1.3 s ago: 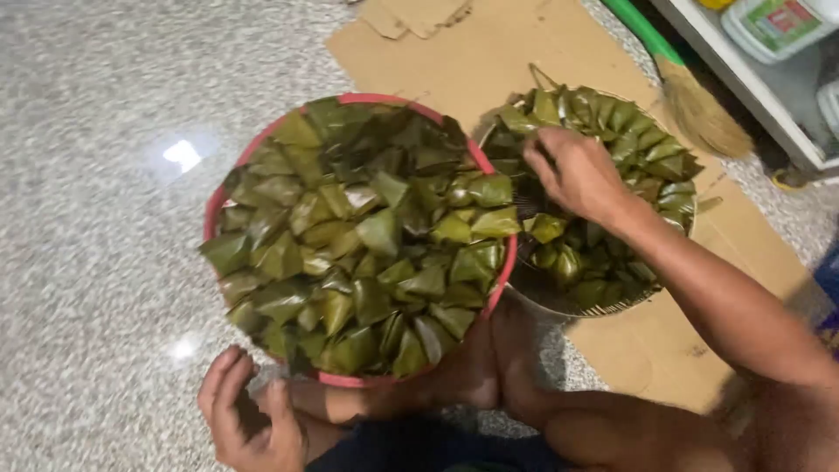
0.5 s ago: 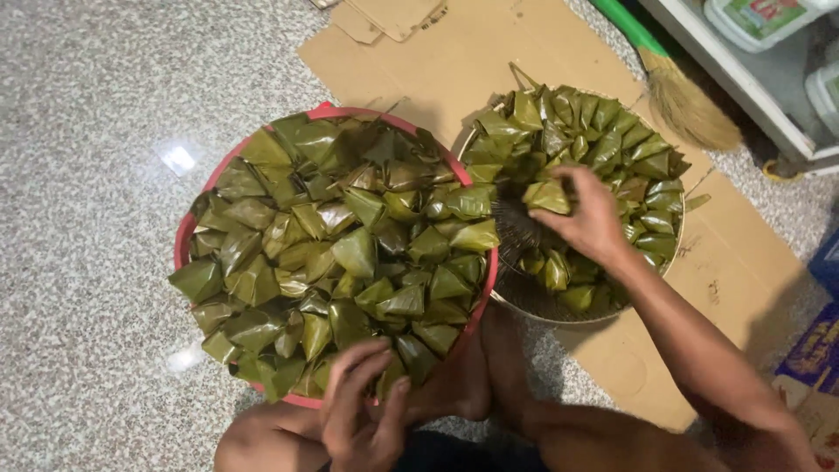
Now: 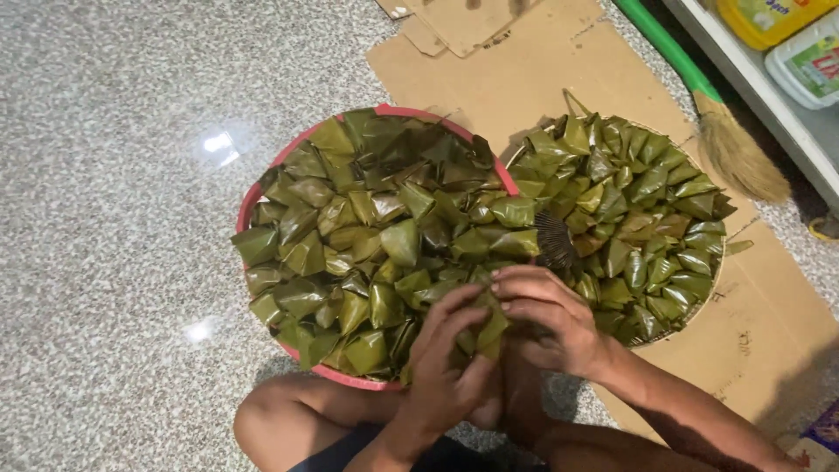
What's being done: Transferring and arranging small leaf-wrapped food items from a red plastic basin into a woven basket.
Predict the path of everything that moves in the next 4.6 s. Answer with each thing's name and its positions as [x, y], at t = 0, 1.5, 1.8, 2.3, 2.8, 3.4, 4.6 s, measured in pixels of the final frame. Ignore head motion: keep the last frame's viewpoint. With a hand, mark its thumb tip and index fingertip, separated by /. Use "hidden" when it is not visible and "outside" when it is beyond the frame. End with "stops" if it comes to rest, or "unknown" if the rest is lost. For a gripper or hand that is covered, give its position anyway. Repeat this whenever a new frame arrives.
green leaf-wrapped pyramid parcel: [488, 321] [463, 342] [274, 232] [264, 217] [256, 209] stops
green leaf-wrapped pyramid parcel: hidden hidden hidden hidden [576, 275] [570, 242] [499, 322]
left hand: [493, 350]/[486, 313] [445, 366]/[449, 335] [271, 250]/[259, 225] [248, 230]/[254, 202] [227, 232]/[208, 186] [359, 323]/[346, 293] [492, 360]/[491, 344]
right hand: [503, 328]/[506, 308] [490, 377]/[474, 324] [505, 351]/[481, 313] [509, 318]/[503, 276] [573, 281]/[570, 254] [591, 238]/[583, 234] [515, 340]/[496, 298]

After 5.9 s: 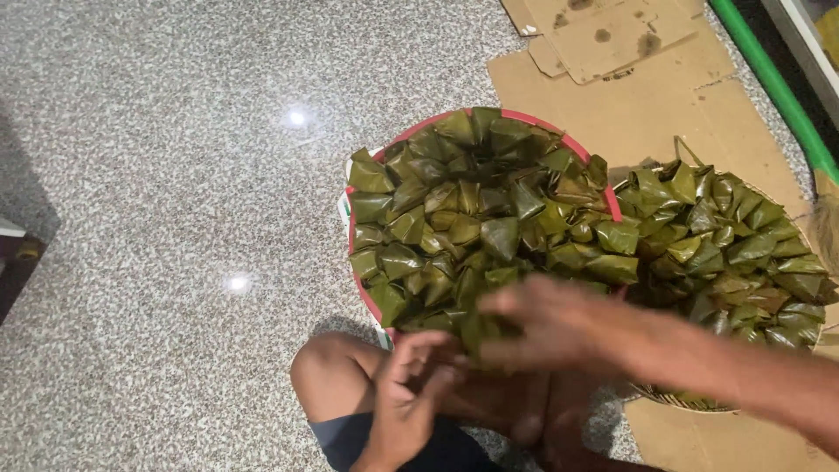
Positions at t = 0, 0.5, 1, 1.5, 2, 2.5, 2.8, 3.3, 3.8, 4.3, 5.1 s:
green leaf-wrapped pyramid parcel: [482, 330] [453, 288] [429, 253] [409, 223] stops
green leaf-wrapped pyramid parcel: hidden hidden hidden [648, 303] [634, 297] [619, 291] [564, 299] [546, 330] [557, 330] [552, 348] [539, 361]
left hand: [452, 375]/[450, 336] [413, 369]/[410, 350] [415, 370]/[412, 351] [432, 401]/[428, 372] [522, 405]/[527, 381] [612, 364]/[607, 308] [577, 338]/[555, 290] [542, 328]/[542, 304] [549, 348]/[547, 299] [532, 331]/[537, 290] [533, 359]/[534, 346]
right hand: [486, 356]/[485, 347] [429, 257]/[422, 250] [419, 249]/[405, 238] [648, 196]/[658, 200] [632, 327]/[639, 326] [651, 311]/[633, 252] [588, 332]/[578, 283] [586, 335]/[547, 307] [577, 360]/[547, 324] [567, 379]/[539, 331] [543, 386]/[537, 338]

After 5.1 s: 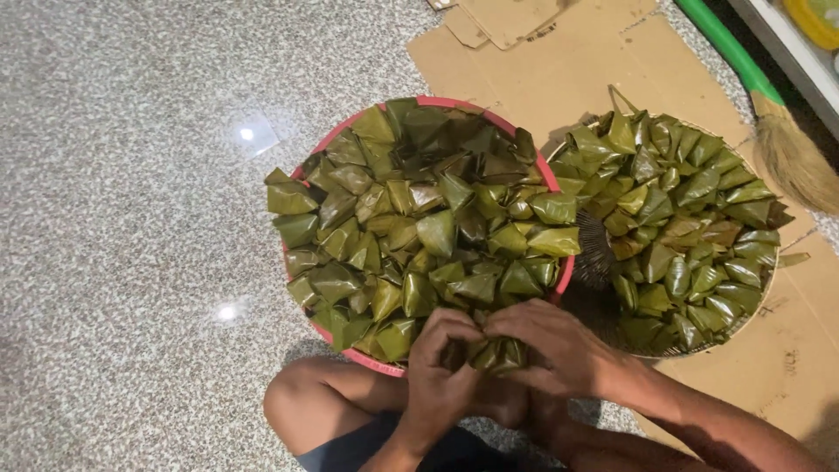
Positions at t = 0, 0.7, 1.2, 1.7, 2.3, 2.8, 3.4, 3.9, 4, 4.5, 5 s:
green leaf-wrapped pyramid parcel: [497, 353] [489, 344] [372, 213] [383, 213] [397, 213] stops
green leaf-wrapped pyramid parcel: hidden hidden hidden hidden hidden hidden [593, 211] [633, 234] [616, 281] [498, 352] [382, 284]
left hand: [484, 356]/[481, 344] [481, 366]/[477, 347] [387, 390]/[374, 374] [406, 396]/[396, 378] [434, 414]/[425, 392] [498, 409]/[491, 384] [507, 400]/[500, 381] [521, 395]/[517, 365] [536, 390]/[533, 354] [503, 387]/[481, 340] [384, 302]/[386, 265]
right hand: [503, 378]/[490, 331] [497, 361]/[478, 332] [391, 232]/[379, 222] [403, 228]/[367, 207] [492, 160]/[491, 140] [592, 221]/[594, 201] [586, 222]/[588, 205] [656, 246]/[663, 248] [646, 290]/[645, 278] [527, 395]/[523, 376] [536, 374]/[535, 350]

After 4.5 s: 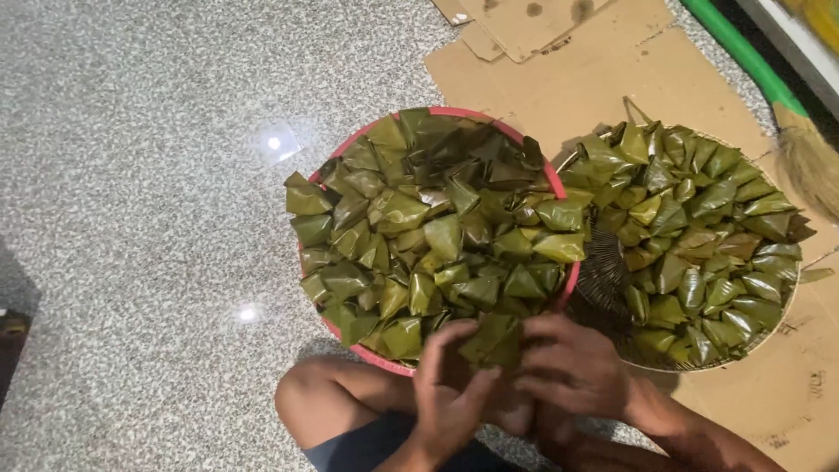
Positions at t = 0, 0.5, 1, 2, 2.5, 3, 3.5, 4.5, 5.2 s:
green leaf-wrapped pyramid parcel: [493, 341] [383, 271] [394, 272] [397, 263] stops
green leaf-wrapped pyramid parcel: hidden hidden hidden hidden [614, 229] [518, 308] [510, 320] [495, 326] [507, 313]
left hand: [496, 375]/[475, 328] [384, 289]/[388, 254] [388, 275]/[394, 250] [377, 274]/[374, 255] [427, 352]/[416, 322] [515, 347]/[515, 318] [506, 341]/[501, 295] [493, 334]/[475, 282] [489, 346]/[493, 331]
right hand: [521, 385]/[517, 366] [531, 365]/[531, 342] [560, 310]/[564, 293] [590, 239]/[605, 212] [607, 248]/[639, 224] [532, 324]/[533, 279] [531, 341]/[519, 298] [517, 360]/[512, 307] [512, 351]/[511, 293]

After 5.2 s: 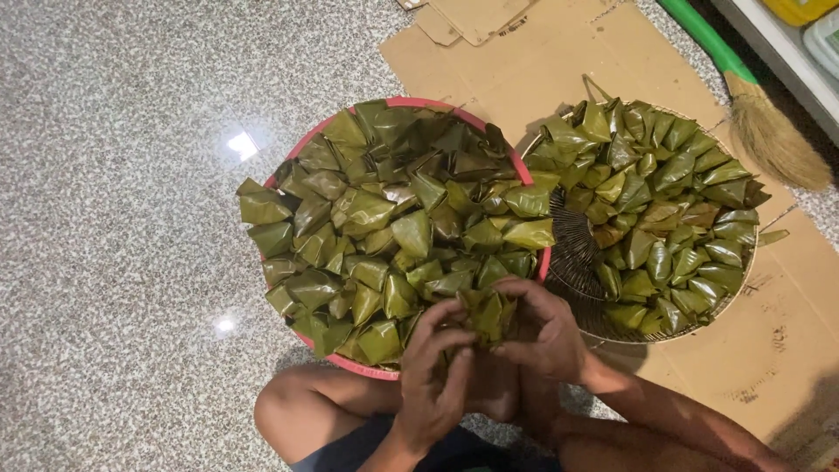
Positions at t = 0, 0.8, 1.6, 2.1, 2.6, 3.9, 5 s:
green leaf-wrapped pyramid parcel: [488, 316] [476, 353] [478, 345] [482, 355] [482, 390] [351, 245] hidden
left hand: [471, 354]/[474, 338] [472, 364]/[471, 346] [475, 359]/[475, 345] [468, 384]/[476, 357] [474, 403]/[475, 372] [358, 256]/[343, 238] [358, 261]/[347, 245]
right hand: [495, 353]/[490, 294] [484, 382]/[479, 338] [495, 357]/[483, 333] [491, 351]/[480, 335] [493, 374]/[471, 355] [506, 359]/[493, 331] [610, 211]/[594, 188]

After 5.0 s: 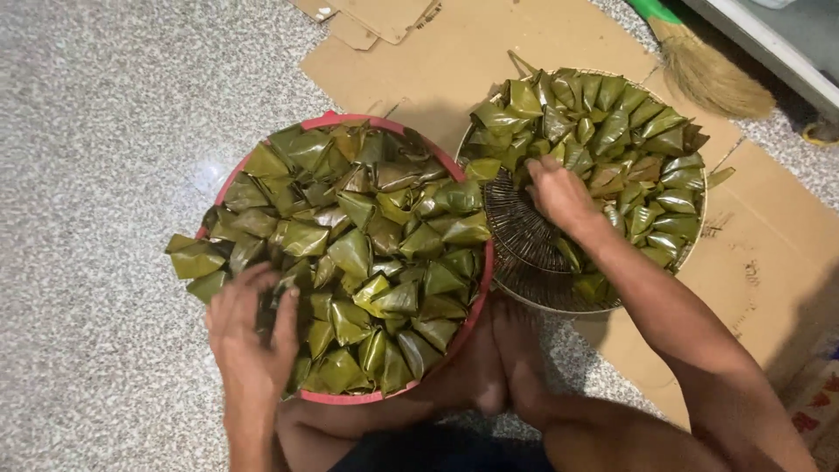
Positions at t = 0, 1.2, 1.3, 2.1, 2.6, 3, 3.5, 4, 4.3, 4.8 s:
green leaf-wrapped pyramid parcel: [527, 170] [418, 338] [356, 315] [316, 190] hidden hidden hidden [294, 243] stops
green leaf-wrapped pyramid parcel: [484, 169] [484, 169] [484, 169] [484, 169] [484, 169] [484, 169] [482, 167] [500, 184] [517, 227] [444, 372]
left hand: [293, 293]/[279, 278] [441, 352]/[419, 319] [380, 327]/[368, 301] [338, 195]/[319, 181] [330, 196]/[310, 184] [324, 195]/[315, 183] [300, 214]/[289, 215] [350, 328]/[343, 311] [432, 346]/[421, 306] [464, 392]/[430, 358]
right hand: [553, 185]/[533, 165] [480, 347]/[469, 322] [477, 344]/[464, 321] [473, 311]/[468, 299] [510, 237]/[511, 226] [563, 168]/[569, 157] [496, 186]/[495, 158] [508, 189]/[517, 183] [532, 233]/[517, 200] [470, 369]/[444, 339]

